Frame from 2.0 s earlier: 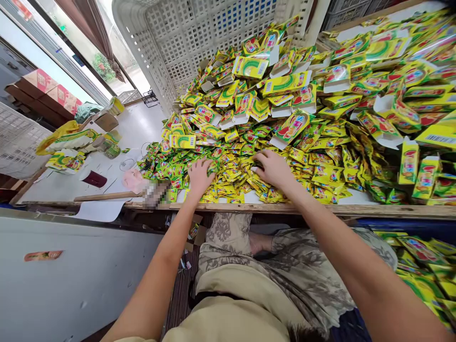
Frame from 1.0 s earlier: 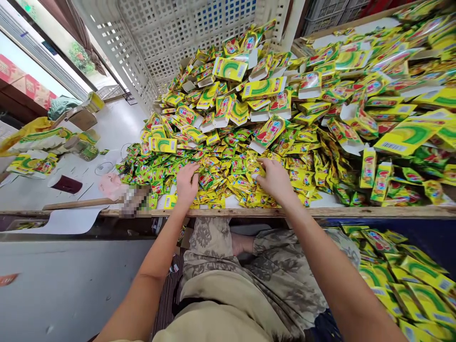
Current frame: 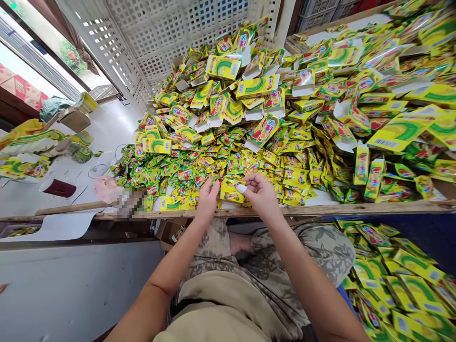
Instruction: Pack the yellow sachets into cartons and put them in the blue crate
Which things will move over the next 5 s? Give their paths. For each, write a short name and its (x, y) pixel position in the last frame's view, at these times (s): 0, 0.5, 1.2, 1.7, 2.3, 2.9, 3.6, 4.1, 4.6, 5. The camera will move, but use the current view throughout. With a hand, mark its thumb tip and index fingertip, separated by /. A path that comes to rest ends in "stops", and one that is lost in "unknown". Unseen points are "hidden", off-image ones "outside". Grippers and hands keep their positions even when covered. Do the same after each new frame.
yellow and green carton: (157, 146) (157, 146) (157, 146) (157, 146) (157, 146) (157, 146) (157, 146) (148, 140) (233, 193) (236, 195)
bunch of yellow and green sachets: (230, 192) (229, 193) (228, 198) (229, 198) (229, 202) (238, 210) (244, 212) (242, 219) (261, 196) (243, 185)
left hand: (218, 181)/(220, 179) (237, 194)/(228, 184) (241, 207)/(235, 196) (241, 208)/(235, 196) (239, 212)/(229, 192) (242, 220)/(239, 213) (200, 171)/(191, 163) (159, 150)/(142, 147) (230, 195)/(227, 184) (231, 194)/(231, 186)
right hand: (238, 185)/(244, 182) (234, 190)/(242, 187) (237, 197)/(228, 197) (239, 196)/(231, 193) (234, 201)/(235, 199) (235, 215)/(229, 201) (243, 205)/(238, 203) (244, 213)/(239, 211) (272, 192)/(270, 187) (252, 180)/(244, 178)

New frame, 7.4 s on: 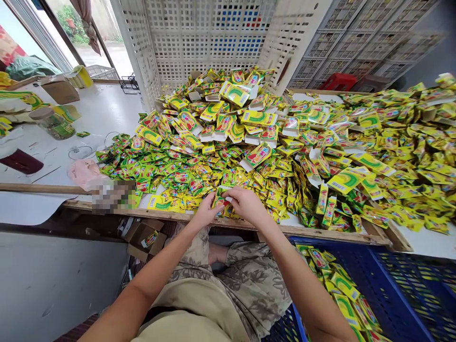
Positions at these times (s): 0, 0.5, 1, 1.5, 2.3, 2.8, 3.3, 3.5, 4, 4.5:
left hand: (226, 204)/(223, 198) (226, 206)/(223, 198) (227, 206)/(224, 198) (225, 202)/(226, 194) (220, 198)/(221, 195) stops

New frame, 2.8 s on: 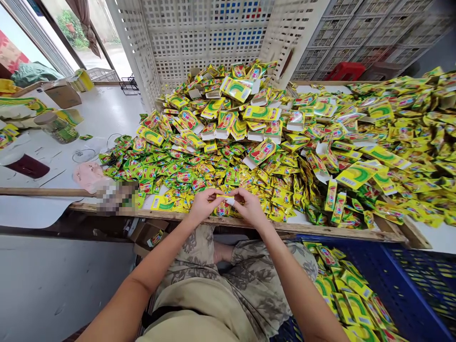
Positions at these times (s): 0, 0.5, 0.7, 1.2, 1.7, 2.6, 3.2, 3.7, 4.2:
left hand: (224, 197)/(225, 194) (224, 196)/(224, 194) (224, 197)/(225, 195) (223, 198)/(225, 196) (225, 198)/(225, 197) (228, 196)/(227, 197) (224, 194)/(225, 195) (222, 202)/(222, 201) (140, 188)/(135, 178)

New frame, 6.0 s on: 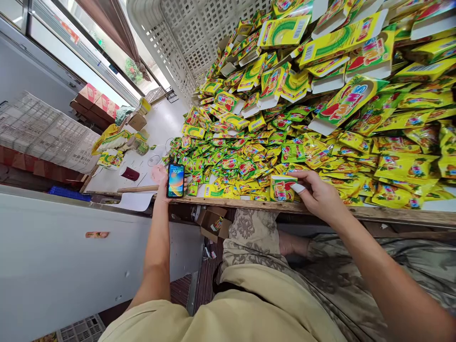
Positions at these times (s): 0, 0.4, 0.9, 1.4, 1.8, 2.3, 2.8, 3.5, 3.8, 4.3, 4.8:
left hand: (169, 171)/(184, 178) (179, 184)/(177, 183) (186, 178)/(177, 176) (184, 189)/(176, 185) (186, 186)/(178, 182) (257, 174)/(258, 168) (277, 172)/(277, 172) (277, 179)/(276, 173) (273, 175)/(275, 175) (273, 176)/(272, 177) (271, 173)/(271, 176)

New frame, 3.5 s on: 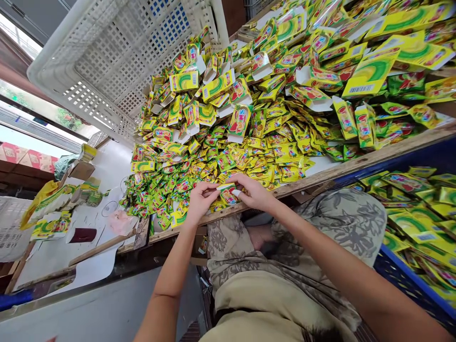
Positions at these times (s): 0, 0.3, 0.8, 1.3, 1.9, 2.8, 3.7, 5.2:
left hand: (220, 191)/(219, 187) (217, 190)/(219, 188) (218, 189)/(218, 190) (216, 188)/(216, 190) (221, 192)/(219, 190) (222, 198)/(222, 198) (222, 195)/(221, 194) (218, 198)/(213, 188)

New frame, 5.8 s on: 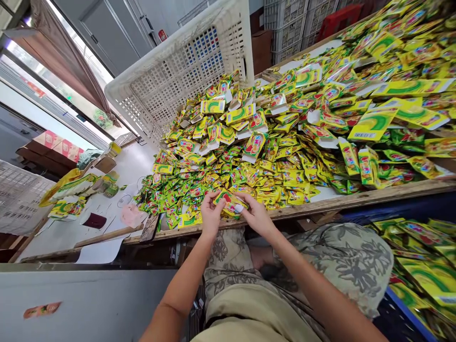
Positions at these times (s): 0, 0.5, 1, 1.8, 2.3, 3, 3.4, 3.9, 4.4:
yellow and green carton: (230, 203) (230, 213) hidden hidden hidden hidden hidden hidden hidden
bunch of green and yellow sachets: hidden hidden hidden hidden (209, 205) (217, 197) (226, 205) (231, 208) (232, 214)
left hand: (225, 202)/(220, 195) (234, 217)/(226, 207) (246, 223)/(235, 205) (212, 214)/(213, 213) (203, 210)/(203, 207) (204, 198)/(201, 199) (218, 202)/(215, 200) (227, 205)/(225, 202) (225, 206)/(228, 206)
right hand: (238, 207)/(232, 196) (239, 214)/(235, 207) unknown

